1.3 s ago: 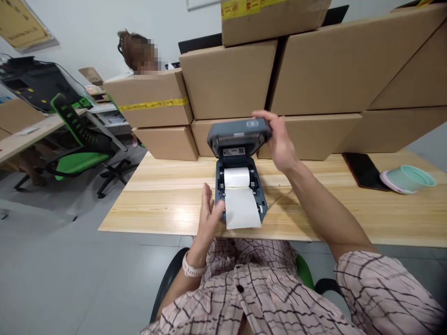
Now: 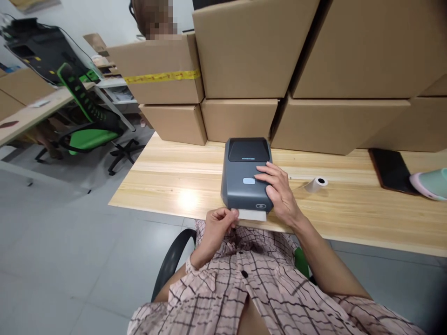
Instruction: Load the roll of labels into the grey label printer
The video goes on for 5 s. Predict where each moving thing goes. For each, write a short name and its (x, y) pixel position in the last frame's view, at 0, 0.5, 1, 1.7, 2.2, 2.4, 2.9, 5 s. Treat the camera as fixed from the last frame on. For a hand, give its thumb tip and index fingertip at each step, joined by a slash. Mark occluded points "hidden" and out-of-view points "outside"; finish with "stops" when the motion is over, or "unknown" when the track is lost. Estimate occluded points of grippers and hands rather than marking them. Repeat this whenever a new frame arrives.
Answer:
grey label printer: (247, 176) (249, 177) (246, 175) (249, 168) (248, 153) stops
large white label roll: (251, 215) (251, 215) (251, 215) (251, 215) (251, 215) (251, 215) (243, 164) (285, 154)
small white label roll: (316, 185) (316, 185) (316, 185) (316, 185) hidden hidden hidden (244, 171)
left hand: (237, 212)/(233, 227) (204, 186)/(211, 192) (224, 174)/(223, 166) (212, 178)/(220, 158) (233, 173)/(229, 146) (229, 172)/(227, 148) stops
right hand: (269, 188)/(253, 179) (263, 207)/(261, 170) (247, 203)/(243, 181) (281, 194)/(280, 150) (267, 78)/(278, 54) (250, 135)/(251, 102) (246, 175)/(226, 145) (247, 185)/(241, 183)

